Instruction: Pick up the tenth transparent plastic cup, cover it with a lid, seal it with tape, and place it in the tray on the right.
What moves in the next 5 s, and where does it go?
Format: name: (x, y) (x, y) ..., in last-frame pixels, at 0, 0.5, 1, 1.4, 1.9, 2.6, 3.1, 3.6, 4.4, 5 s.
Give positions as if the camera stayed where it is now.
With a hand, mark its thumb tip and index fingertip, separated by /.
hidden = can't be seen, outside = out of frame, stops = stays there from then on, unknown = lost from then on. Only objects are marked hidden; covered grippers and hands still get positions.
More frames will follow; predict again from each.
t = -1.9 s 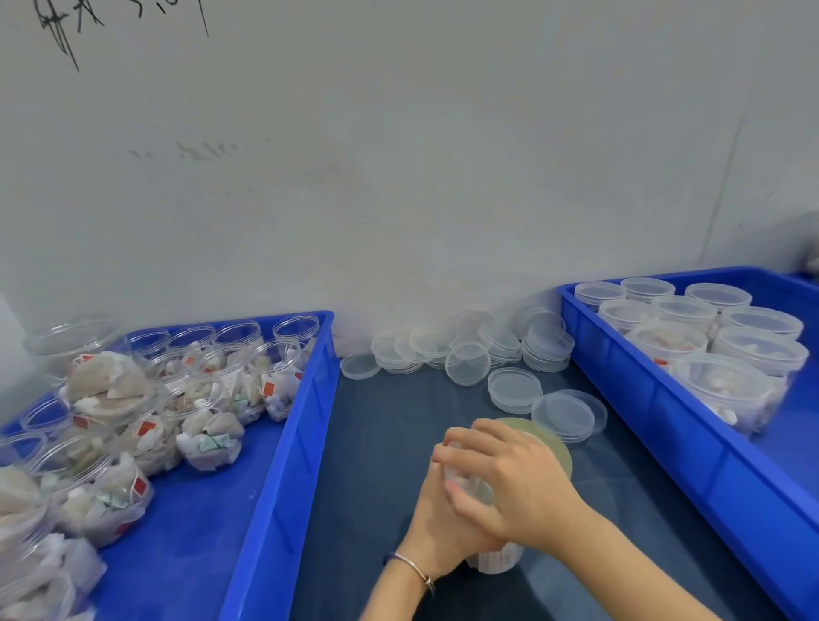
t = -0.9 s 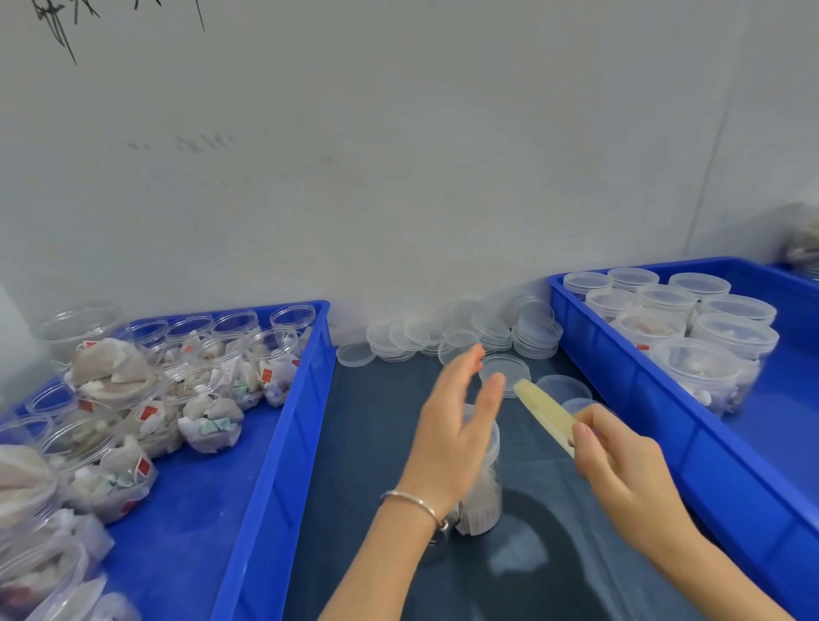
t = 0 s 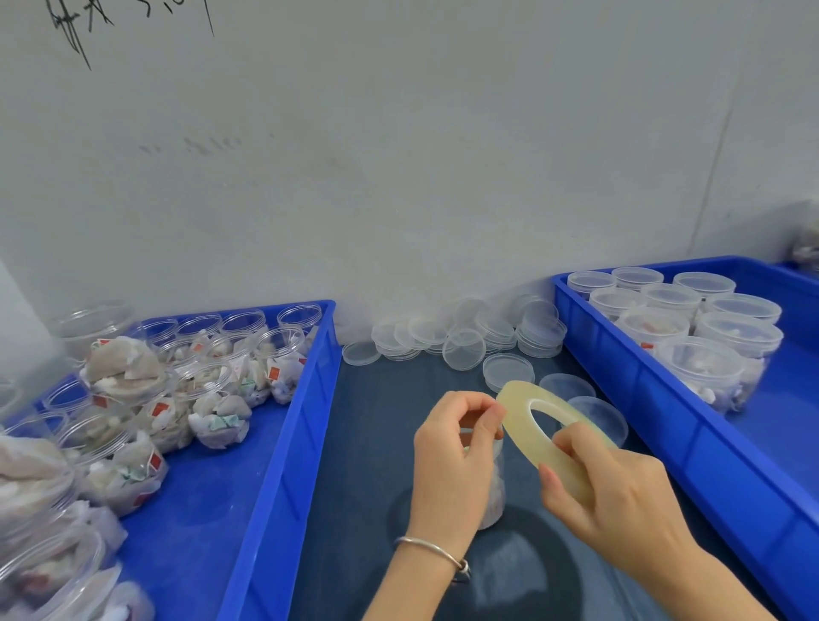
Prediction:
transparent plastic cup filled with sachets: (486, 484) (486, 484) (486, 484) (486, 484) (486, 484) (466, 469) (468, 469) (472, 473) (465, 484) (472, 488)
yellowish roll of clear tape: (559, 442) (560, 440) (577, 435) (591, 435) (587, 437) (574, 423) (576, 429) (582, 417) (546, 381) (509, 394)
left hand: (498, 406)/(508, 416) (526, 428)/(504, 426) (437, 438)/(435, 443) (434, 482)/(428, 495) (432, 477)/(428, 486) (442, 460)/(432, 463) (480, 478)/(467, 437) (506, 470)/(456, 438) (475, 494)/(434, 448) (460, 502)/(460, 415)
right hand: (540, 464)/(559, 466) (544, 467)/(563, 467) (556, 445)/(541, 371) (536, 451)/(515, 416) (534, 455)/(510, 415) (520, 424)/(507, 410) (512, 427)/(520, 382) (559, 448)/(592, 448) (523, 403)/(550, 403) (506, 417)/(522, 422)

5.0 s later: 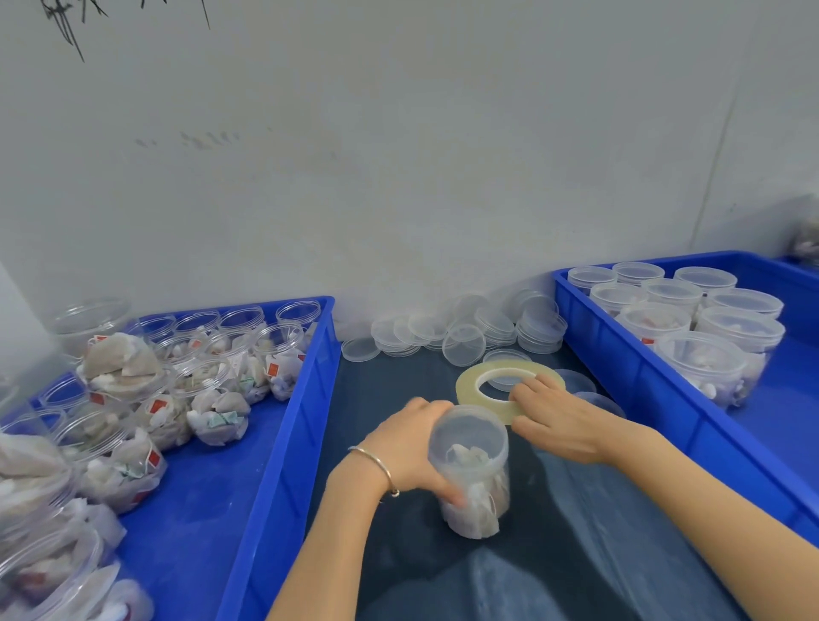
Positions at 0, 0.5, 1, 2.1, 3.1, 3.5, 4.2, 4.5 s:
transparent plastic cup filled with sachets: (473, 484) (468, 488) (458, 481) (455, 480) (467, 476) (464, 474) (460, 471) (460, 459)
round translucent plastic lid: (468, 439) (468, 431) (458, 433) (453, 429) (452, 424) (437, 427) (453, 419) (461, 414)
yellowish roll of clear tape: (509, 389) (543, 389) (522, 388) (510, 388) (516, 381) (509, 389) (530, 397) (548, 407)
left hand: (460, 497)/(461, 411) (506, 451)/(476, 403) (455, 491)/(490, 433) (482, 462)/(474, 406) (495, 425)/(478, 404) (475, 421)/(467, 402) (489, 425)/(481, 421) (488, 416)/(480, 415)
right hand: (507, 412)/(522, 417) (528, 429)/(543, 412) (510, 412)/(526, 407) (494, 411)/(509, 406) (498, 408)/(512, 405) (485, 409)/(506, 415) (494, 416)/(517, 421) (496, 412)/(524, 417)

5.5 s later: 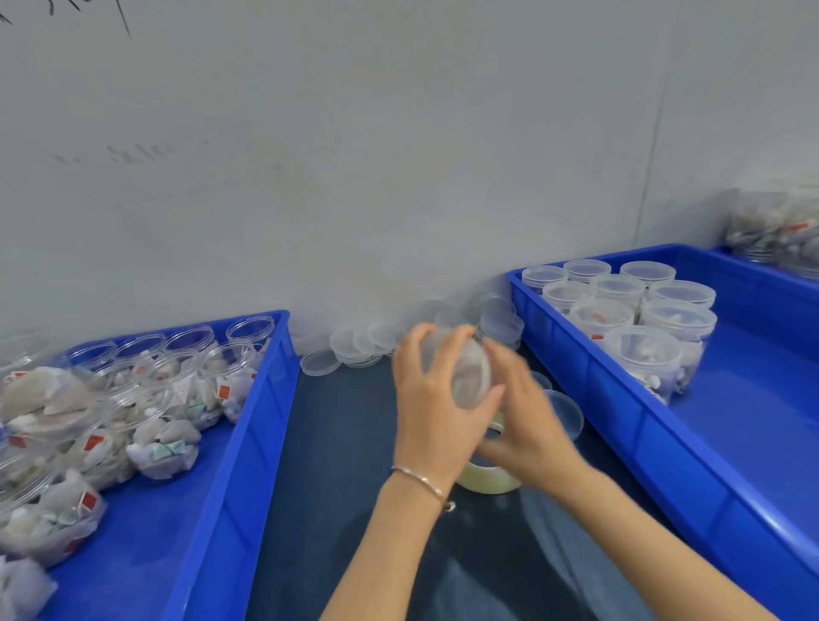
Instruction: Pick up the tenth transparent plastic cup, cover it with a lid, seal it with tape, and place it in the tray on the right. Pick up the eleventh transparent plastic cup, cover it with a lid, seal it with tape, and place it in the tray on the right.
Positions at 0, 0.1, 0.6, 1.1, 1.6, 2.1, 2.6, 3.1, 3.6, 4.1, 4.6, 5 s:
transparent plastic cup filled with sachets: (461, 378) (513, 355) (732, 344) (712, 379) (695, 365) (695, 376) stops
round translucent plastic lid: (453, 364) (503, 342) (738, 312) (721, 347) (703, 335) stops
transparent plastic cup filled with sachets: (160, 437) (160, 437) (160, 437) (160, 437) (160, 437) (160, 437) (167, 430) (143, 433) (189, 366) (402, 464) (417, 475) (416, 474)
round translucent plastic lid: (558, 416) (558, 416) (558, 416) (558, 416) (558, 416) (558, 416) (558, 416) (558, 416) (558, 416) (558, 416) (549, 413) (545, 402)
left hand: (499, 389)/(472, 329) (561, 365)/(535, 294) unknown
right hand: (456, 434)/(479, 339) (519, 385)/(544, 309) (692, 357)/(770, 348) (709, 395)/(733, 397) (693, 383)/(707, 378) (694, 329)/(743, 288) (230, 457)/(222, 409) (180, 524)/(162, 450) (257, 435)/(299, 347) (376, 502)/(407, 405) (531, 428)/(536, 380) (528, 412)/(533, 374)

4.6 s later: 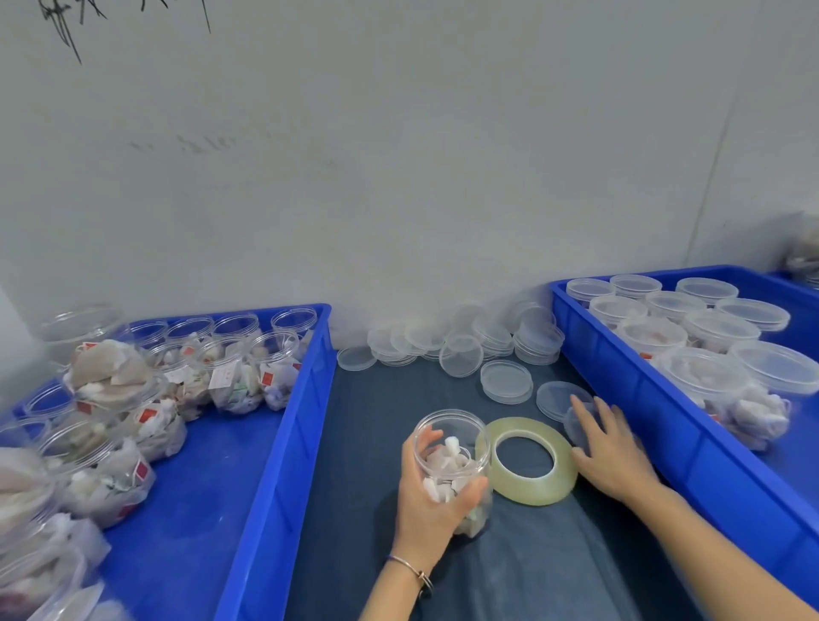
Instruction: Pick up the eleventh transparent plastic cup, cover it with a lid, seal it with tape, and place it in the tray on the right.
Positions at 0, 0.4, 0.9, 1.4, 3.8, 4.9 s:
yellowish roll of clear tape: (526, 460) (526, 460) (526, 460) (526, 460) (526, 460) (538, 446)
transparent plastic cup filled with sachets: (457, 478) (456, 476) (468, 504) hidden hidden (466, 468)
round translucent plastic lid: (592, 428) (591, 417) (458, 453) hidden hidden (457, 420)
left hand: (489, 487)/(443, 437) (489, 488)/(443, 435) (490, 492)/(468, 451) unknown
right hand: (571, 442)/(579, 393) (571, 425)/(578, 387) (423, 471)/(421, 425) unknown

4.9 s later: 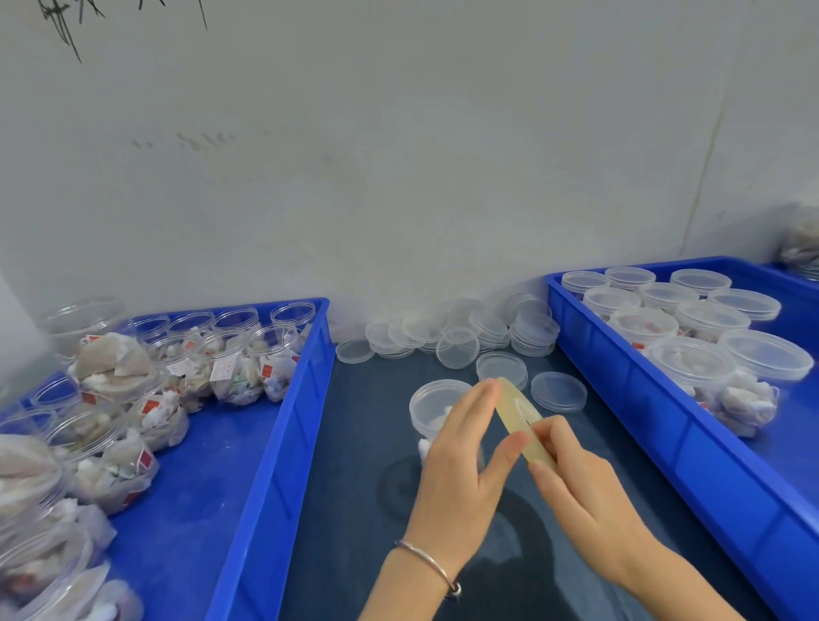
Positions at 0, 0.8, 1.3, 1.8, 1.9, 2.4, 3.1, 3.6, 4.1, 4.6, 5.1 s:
yellowish roll of clear tape: (527, 430) (539, 460) (541, 450) (536, 454) (545, 451) (540, 455) (537, 457) (544, 446) (577, 413) (563, 413) (545, 403)
left hand: (529, 433)/(505, 374) (484, 422)/(494, 442) (511, 443)/(504, 410) (475, 416)/(487, 432) (477, 416)/(486, 426) (474, 421)/(485, 436) (494, 444)/(487, 435) (463, 430)/(482, 457) (458, 444)/(457, 455) (431, 454)/(430, 463) (420, 449)/(419, 459)
right hand: (527, 463)/(524, 458) (528, 515)/(528, 492) (529, 499)/(531, 484) (524, 509)/(530, 491) (530, 500)/(538, 485) (528, 515)/(534, 497) (529, 506)/(536, 491) (513, 469)/(498, 416) (515, 434)/(510, 375) (514, 435)/(501, 387) (499, 426)/(483, 392)

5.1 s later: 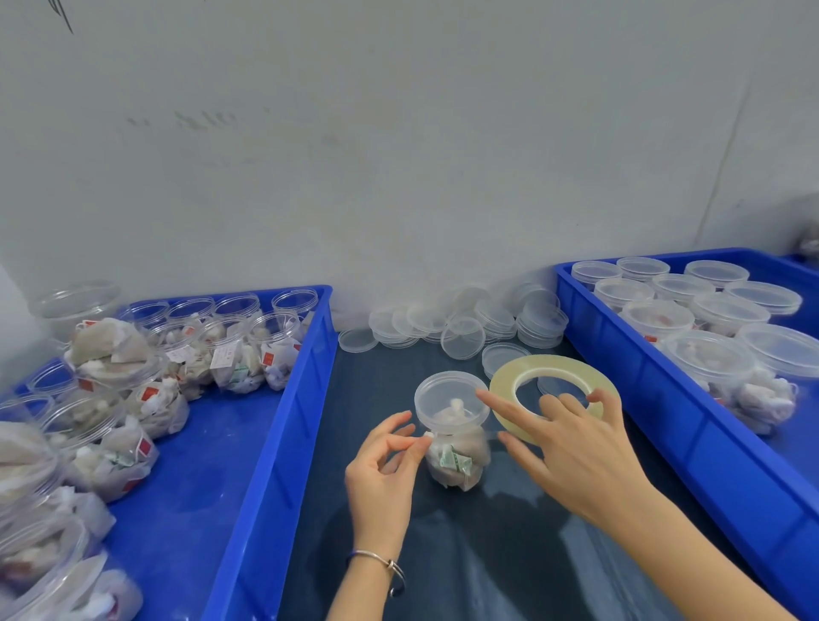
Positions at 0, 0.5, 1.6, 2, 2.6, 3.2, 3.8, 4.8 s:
yellowish roll of clear tape: (554, 398) (552, 399) (554, 397) (580, 420) (621, 377) (515, 350) (469, 368) (582, 373)
transparent plastic cup filled with sachets: (457, 442) (457, 442) (465, 440) (463, 447) (453, 469) (450, 472) (444, 463) (457, 461)
round translucent plastic lid: (452, 399) (452, 399) (461, 398) (460, 404) (448, 423) (447, 427) (442, 423) (450, 421)
left hand: (425, 443)/(424, 454) (423, 437)/(423, 448) (497, 442)/(451, 404) (487, 453)/(444, 409) (466, 485)/(429, 430) (466, 492)/(428, 431) (442, 481)/(424, 391) (488, 463)/(438, 404)
right hand: (509, 422)/(492, 386) (507, 416)/(489, 388) (503, 409)/(497, 369) (567, 420)/(595, 435) (596, 394)/(633, 409) (482, 368)/(507, 364) (454, 391)/(477, 386) (573, 398)/(597, 395)

